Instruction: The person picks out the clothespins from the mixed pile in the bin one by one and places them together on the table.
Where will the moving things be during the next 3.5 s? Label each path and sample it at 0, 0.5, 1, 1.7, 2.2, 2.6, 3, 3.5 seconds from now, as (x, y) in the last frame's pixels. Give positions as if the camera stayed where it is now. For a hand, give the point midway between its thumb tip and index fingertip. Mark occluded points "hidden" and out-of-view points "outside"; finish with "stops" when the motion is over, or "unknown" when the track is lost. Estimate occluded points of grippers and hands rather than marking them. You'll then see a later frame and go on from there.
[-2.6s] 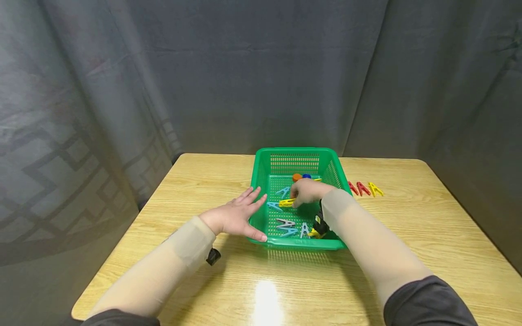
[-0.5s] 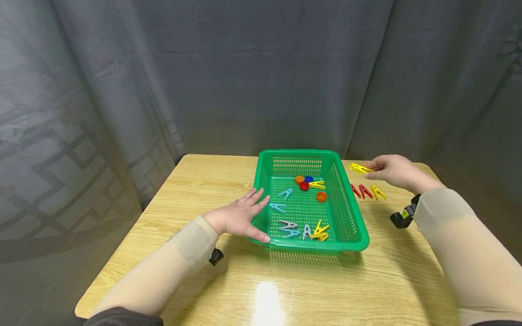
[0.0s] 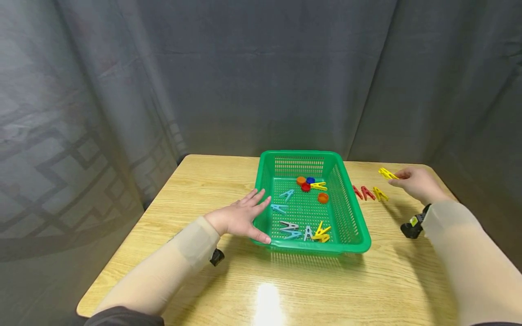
yellow clothespin: (388, 174) (393, 182) (393, 189) (393, 193) stops
right hand: (397, 180) (404, 189) (403, 198) (403, 203) unknown

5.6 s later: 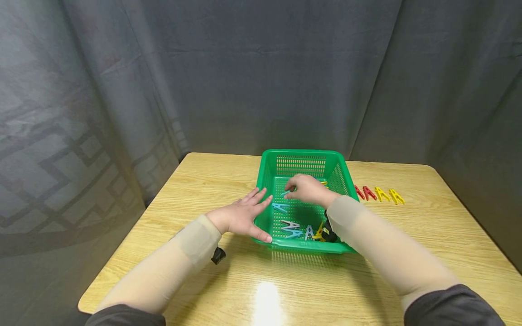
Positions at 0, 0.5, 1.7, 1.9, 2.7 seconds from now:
right hand: (288, 197) (286, 210) (288, 213) (289, 213) (291, 210)

